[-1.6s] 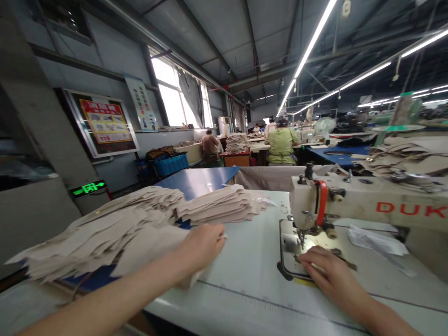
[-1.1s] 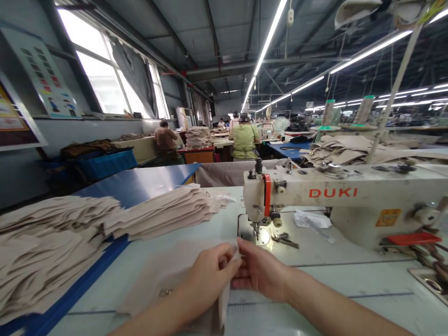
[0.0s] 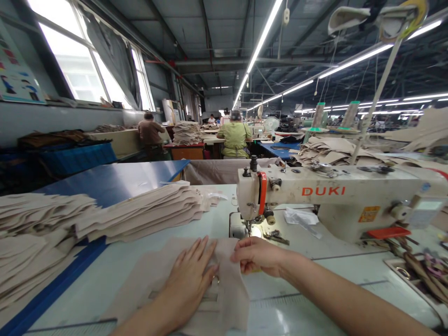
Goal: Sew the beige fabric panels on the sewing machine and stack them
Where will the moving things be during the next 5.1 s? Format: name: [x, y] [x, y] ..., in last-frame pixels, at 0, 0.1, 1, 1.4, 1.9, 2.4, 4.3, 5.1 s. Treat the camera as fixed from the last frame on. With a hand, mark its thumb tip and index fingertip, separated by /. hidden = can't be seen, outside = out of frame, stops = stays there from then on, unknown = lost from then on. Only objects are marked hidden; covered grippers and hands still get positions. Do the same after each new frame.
beige fabric panel with zipper: [188, 287] [186, 287] [176, 284] [177, 280] [179, 276] [186, 257] [192, 256] [195, 258]
small white label: hidden hidden hidden hidden hidden hidden [296, 213] [266, 272]
left hand: [213, 265]/[216, 243] [212, 265]/[215, 243] [201, 259]/[204, 239] [230, 262]/[236, 244] [230, 260]/[236, 241] [237, 253]/[239, 234] [240, 257]/[242, 236] [258, 265]/[268, 252]

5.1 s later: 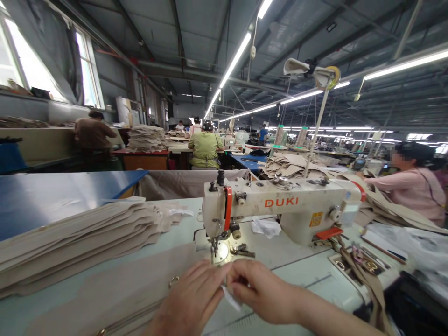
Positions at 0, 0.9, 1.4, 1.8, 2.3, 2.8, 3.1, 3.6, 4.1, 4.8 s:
beige fabric panel with zipper: [143, 299] [119, 306] [112, 324] [121, 324] [120, 320] [128, 313] [128, 312] [130, 311] stops
small white label: [230, 297] [208, 284] [205, 287] [181, 280] [200, 275] [191, 271] [190, 271] [190, 272] [190, 271] [177, 270]
left hand: [222, 290]/[234, 272] [192, 300]/[205, 291] [202, 302]/[206, 303] [186, 261]/[191, 267] [199, 272]/[203, 282] [203, 271]/[204, 282] [202, 274]/[206, 280] [202, 273]/[207, 281] [198, 276]/[207, 279] [204, 286]/[212, 268]
right hand: [236, 291]/[234, 297] [210, 275]/[213, 275] [199, 290]/[208, 283] [221, 276]/[214, 278] [208, 303]/[203, 303] [211, 300]/[204, 303] [212, 300]/[204, 303] [212, 299]/[204, 302] [217, 278]/[211, 279] [216, 273]/[215, 277]

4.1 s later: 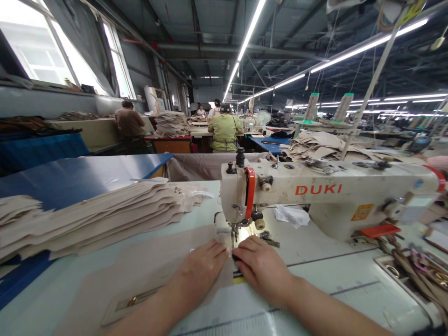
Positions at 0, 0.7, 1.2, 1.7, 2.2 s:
beige fabric panel with zipper: [155, 284] [155, 283] [158, 282] [167, 265] [169, 263]
small white label: [210, 251] [198, 249] [199, 250] [205, 240] [206, 239]
left hand: [218, 257]/[228, 260] [224, 267]/[232, 251] [227, 271]/[235, 252] [231, 256]/[238, 242] [232, 255]/[239, 241]
right hand: [237, 263]/[231, 262] [236, 257]/[236, 261] [237, 256]/[238, 262] [240, 250]/[243, 254] [240, 248]/[242, 254]

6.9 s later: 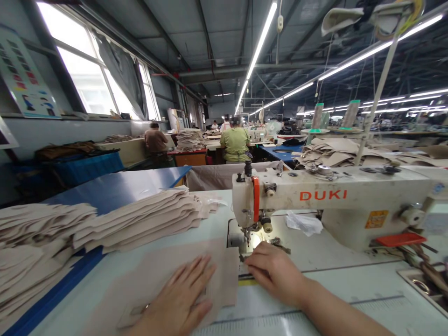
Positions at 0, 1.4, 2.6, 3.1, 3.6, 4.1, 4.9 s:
beige fabric panel with zipper: [171, 291] [191, 266] [164, 283] [164, 283] [175, 270] [177, 276] [174, 282]
small white label: hidden [303, 220] [246, 269] [235, 261] [227, 257] [228, 260] [239, 261]
spare white label: hidden [303, 221] [248, 271] [243, 274] [306, 218] [302, 221] [304, 222]
left hand: [208, 290]/[215, 261] [231, 265]/[233, 245] [248, 274]/[247, 274] [237, 256]/[235, 264] [216, 257]/[225, 259] [222, 260]/[226, 263] [229, 261]/[236, 270]
right hand: [250, 268]/[245, 274] [314, 231]/[311, 238] unknown

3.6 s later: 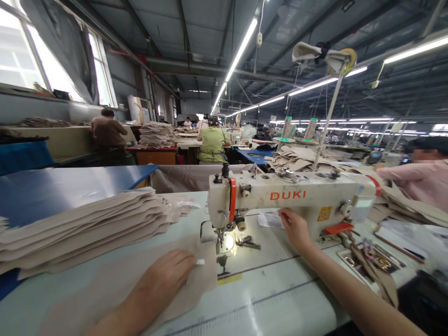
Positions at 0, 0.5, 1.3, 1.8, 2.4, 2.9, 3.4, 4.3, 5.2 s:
beige fabric panel with zipper: [137, 285] [138, 291] [134, 299] [142, 290] [141, 291] [141, 294] [140, 294] [155, 274] [156, 265]
small white label: [199, 262] [200, 265] [212, 265] [214, 259] [215, 259] [213, 260] [185, 259] [194, 247] [195, 241]
left hand: [188, 263]/[197, 265] [193, 265]/[198, 269] [201, 267]/[208, 275] [207, 262]/[209, 271] [207, 263]/[212, 271] [205, 266]/[212, 270] [204, 276]/[216, 261] [216, 259]/[224, 248] [216, 252]/[222, 243]
right hand: [278, 212]/[275, 215] [289, 232]/[275, 229] [220, 286]/[211, 291] [220, 285]/[213, 290] [220, 286]/[214, 291] [222, 270]/[217, 272] [221, 273]/[216, 269] [225, 252]/[225, 256] [227, 253]/[229, 259]

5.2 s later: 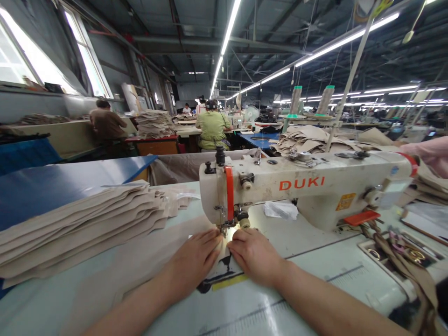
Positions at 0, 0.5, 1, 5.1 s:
beige fabric panel with zipper: [147, 271] outside outside hidden
small white label: [193, 238] [206, 278] outside hidden
left hand: [217, 249]/[224, 238] [186, 315]/[202, 274] outside unknown
right hand: [229, 250]/[232, 256] [230, 261]/[225, 265] [231, 268]/[224, 272] unknown

